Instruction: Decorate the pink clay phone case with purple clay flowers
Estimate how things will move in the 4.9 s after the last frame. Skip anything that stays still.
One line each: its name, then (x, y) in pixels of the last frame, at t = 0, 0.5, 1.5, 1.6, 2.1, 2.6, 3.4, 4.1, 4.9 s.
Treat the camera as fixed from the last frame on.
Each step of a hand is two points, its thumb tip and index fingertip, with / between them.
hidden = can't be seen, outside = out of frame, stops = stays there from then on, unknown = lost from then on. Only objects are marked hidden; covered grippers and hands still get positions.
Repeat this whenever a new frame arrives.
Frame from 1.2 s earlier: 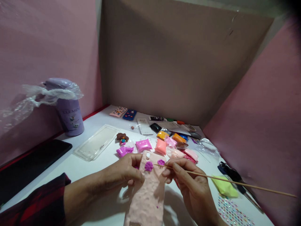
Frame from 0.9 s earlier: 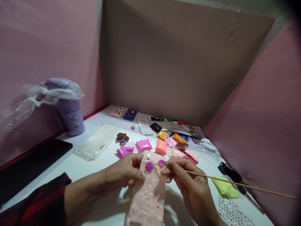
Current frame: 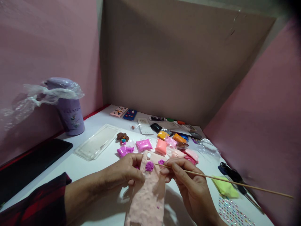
long wooden skewer: (221, 180) (218, 178) (218, 179) (217, 177) (217, 178) (218, 179) (217, 178) stops

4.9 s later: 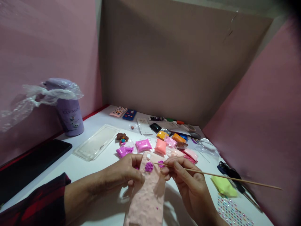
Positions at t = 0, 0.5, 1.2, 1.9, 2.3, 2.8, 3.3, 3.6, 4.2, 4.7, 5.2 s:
long wooden skewer: (215, 175) (215, 175) (214, 178) (181, 181) (169, 176) (162, 188) stops
left hand: (144, 184)/(159, 170) (144, 185)/(158, 169) (146, 180)/(156, 165) (146, 179)/(149, 167) (146, 177)/(150, 168) (145, 178)/(152, 165) (145, 177)/(151, 164) (145, 178)/(153, 164) (145, 178)/(152, 164) (144, 178)/(151, 165) (145, 178)/(153, 163)
right hand: (174, 162)/(170, 162) (173, 163)/(168, 163) (172, 166)/(166, 167) (185, 175)/(170, 161) (167, 182)/(167, 151) (160, 187)/(158, 194) (159, 183)/(160, 194) (159, 182)/(160, 193) (159, 180)/(161, 192) (158, 182)/(161, 194) (158, 180)/(160, 191)

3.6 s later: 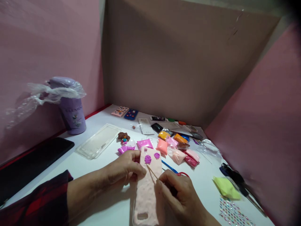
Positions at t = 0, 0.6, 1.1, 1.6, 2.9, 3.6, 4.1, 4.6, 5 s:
long wooden skewer: (165, 188) (165, 188) (164, 189) (164, 189) (164, 190) (164, 190) (164, 190) (163, 190) (180, 197)
right hand: (161, 182)/(162, 193) (160, 180)/(162, 192) (160, 182)/(162, 194) (160, 180)/(161, 191) (158, 182)/(161, 194) (158, 181)/(161, 194) (158, 182)/(161, 195) (158, 182)/(161, 194) (170, 173)/(165, 163)

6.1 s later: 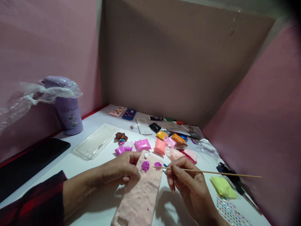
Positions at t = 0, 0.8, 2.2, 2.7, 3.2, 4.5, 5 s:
pink clay phone case with purple flowers: (143, 189) (144, 195) stops
long wooden skewer: (207, 172) (192, 166) (193, 166) (193, 167) (194, 167) stops
left hand: (140, 181)/(155, 168) (140, 190)/(156, 180) (141, 190)/(157, 178) stops

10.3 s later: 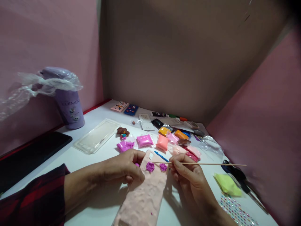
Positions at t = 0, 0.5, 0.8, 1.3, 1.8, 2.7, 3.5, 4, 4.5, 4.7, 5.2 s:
long wooden skewer: (199, 164) (204, 166) stops
left hand: (145, 182)/(159, 169) (146, 178)/(157, 167) (146, 179)/(159, 163) (146, 178)/(159, 161) (146, 178)/(159, 161) (146, 177)/(159, 162) (147, 178)/(158, 162) stops

